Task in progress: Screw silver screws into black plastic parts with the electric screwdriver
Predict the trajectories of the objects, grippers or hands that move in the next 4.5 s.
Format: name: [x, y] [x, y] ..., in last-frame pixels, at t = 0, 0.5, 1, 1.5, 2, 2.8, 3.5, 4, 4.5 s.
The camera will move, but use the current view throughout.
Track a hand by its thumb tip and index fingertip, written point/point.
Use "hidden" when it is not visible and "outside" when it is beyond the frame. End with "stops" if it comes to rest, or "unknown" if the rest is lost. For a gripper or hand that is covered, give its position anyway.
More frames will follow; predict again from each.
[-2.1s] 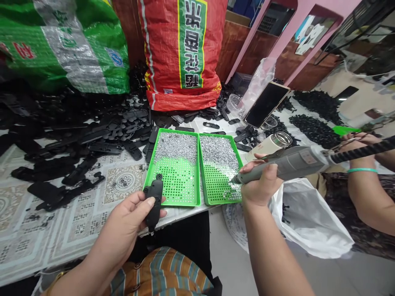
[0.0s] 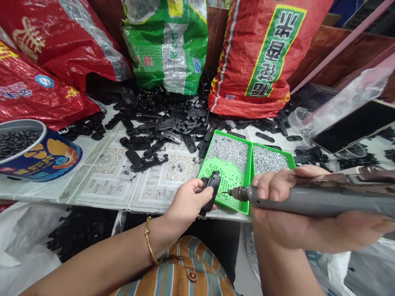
grey electric screwdriver: [327, 197] outside outside [310, 176] [281, 163] [287, 177] [259, 184] [304, 193] [297, 163]
black oblong plastic part: [210, 192] [273, 216] [255, 165] [196, 188] [196, 186] [197, 187] [197, 184] [198, 186] [194, 201]
left hand: [213, 188]/[210, 192] [264, 221]/[268, 218] [257, 175]/[254, 175] [199, 182]/[197, 186] [198, 181]/[196, 187] [199, 182]/[197, 188] [200, 182]/[198, 188] [200, 185]/[200, 186] [202, 186]/[199, 188]

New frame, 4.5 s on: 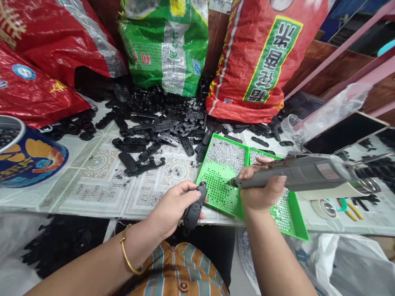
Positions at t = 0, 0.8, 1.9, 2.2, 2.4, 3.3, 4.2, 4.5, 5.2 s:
grey electric screwdriver: [299, 173] [304, 193] [279, 204] [298, 212] [271, 155] [287, 156] [310, 183] [298, 177] [299, 187]
black oblong plastic part: [194, 208] [200, 207] [201, 205] [198, 197] [203, 188] [223, 176] [204, 177] [204, 177] [204, 184]
left hand: [202, 192]/[199, 194] [207, 197]/[202, 194] [207, 199]/[203, 196] [205, 190]/[202, 185] [207, 178]/[206, 172] [215, 195]/[212, 187] [198, 187]/[196, 190] [195, 186]/[194, 190] [201, 190]/[199, 194]
right hand: [284, 177]/[260, 162] [385, 206]/[285, 167] [320, 232]/[249, 197] [345, 229]/[282, 182] [226, 171]/[229, 173] [233, 164]/[242, 152] [294, 181]/[269, 170] [283, 176]/[263, 167] [379, 199]/[279, 167]

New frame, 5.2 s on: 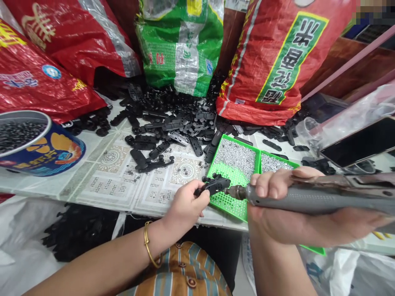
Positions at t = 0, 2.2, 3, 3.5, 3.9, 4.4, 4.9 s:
grey electric screwdriver: [324, 197] hidden hidden hidden hidden [248, 163] [248, 163]
black oblong plastic part: [213, 186] [220, 190] [138, 191] [109, 175] [120, 174] [133, 182] [136, 186]
small black plastic fitting: hidden hidden hidden [125, 126] [131, 169] [145, 175] [145, 179]
left hand: [209, 192]/[207, 195] [204, 199]/[209, 195] [132, 189]/[143, 186] [101, 168]/[113, 168] [116, 170]/[125, 159] [131, 178]/[139, 168] [133, 178]/[143, 171]

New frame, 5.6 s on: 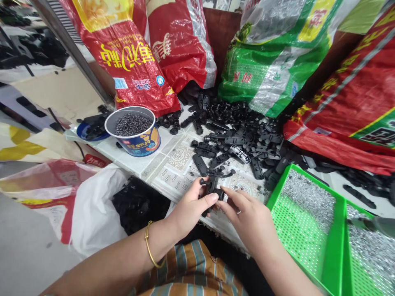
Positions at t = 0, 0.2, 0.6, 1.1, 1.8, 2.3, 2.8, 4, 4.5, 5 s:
grey electric screwdriver: [380, 225] [380, 225] [380, 225] [380, 225] [380, 225] [380, 225] [380, 225] [380, 225] outside hidden
black oblong plastic part: [210, 192] [209, 196] [207, 198] [210, 195] [210, 201] [207, 198] [207, 198] [225, 203] [274, 236] [305, 258]
small black plastic fitting: [220, 195] [219, 196] [216, 197] [219, 196] [220, 197] [218, 194] [216, 197] [235, 203] [285, 239] [316, 263]
left hand: [216, 194]/[215, 185] [214, 190]/[215, 186] [208, 190]/[214, 187] [212, 190]/[216, 183] [214, 194]/[215, 188] [214, 192]/[216, 188] [208, 189]/[213, 190] [226, 196]/[226, 202] [288, 236]/[277, 235] [324, 261]/[307, 257]
right hand: [220, 200]/[223, 189] [219, 201]/[219, 184] [219, 204]/[214, 185] [220, 204]/[220, 187] [219, 202]/[222, 187] [220, 201]/[216, 184] [220, 206]/[216, 186] [226, 207]/[230, 203] outside unknown

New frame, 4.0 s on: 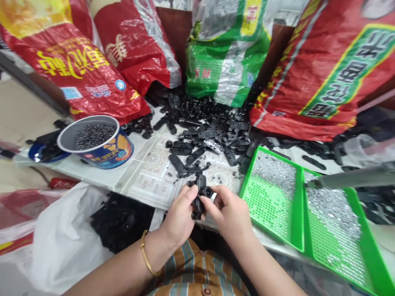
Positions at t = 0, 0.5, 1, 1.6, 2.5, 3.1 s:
grey electric screwdriver: [358, 178] outside outside outside hidden hidden
black oblong plastic part: [199, 196] [242, 213] [270, 225] [267, 225] [272, 227] [269, 225]
small black plastic fitting: [209, 192] [251, 213] [278, 227] [274, 228] [284, 228] [280, 226]
left hand: [198, 189]/[200, 194] [252, 210]/[246, 212] [282, 223]/[273, 223] [277, 225]/[268, 223] [283, 224]/[274, 225] [279, 220]/[269, 225]
right hand: [201, 199]/[206, 194] [366, 177]/outside outside outside unknown

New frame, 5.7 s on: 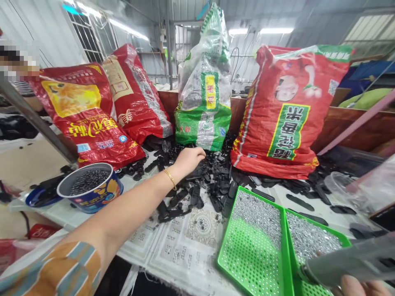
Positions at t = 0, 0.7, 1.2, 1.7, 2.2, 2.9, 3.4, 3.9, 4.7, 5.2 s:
black plastic part with round ends: hidden [196, 205] [222, 244] [157, 247] [146, 254] [161, 243] [168, 248] [167, 246] [168, 237] [162, 236]
left hand: [204, 159]/[205, 159] [199, 194]/[196, 197] [208, 237]/[207, 230] [160, 222]/[161, 227] [150, 237]/[152, 234] [168, 233]/[166, 227] [172, 235]/[173, 233] [172, 237]/[173, 232] [168, 232]/[170, 227] [166, 232]/[167, 233]

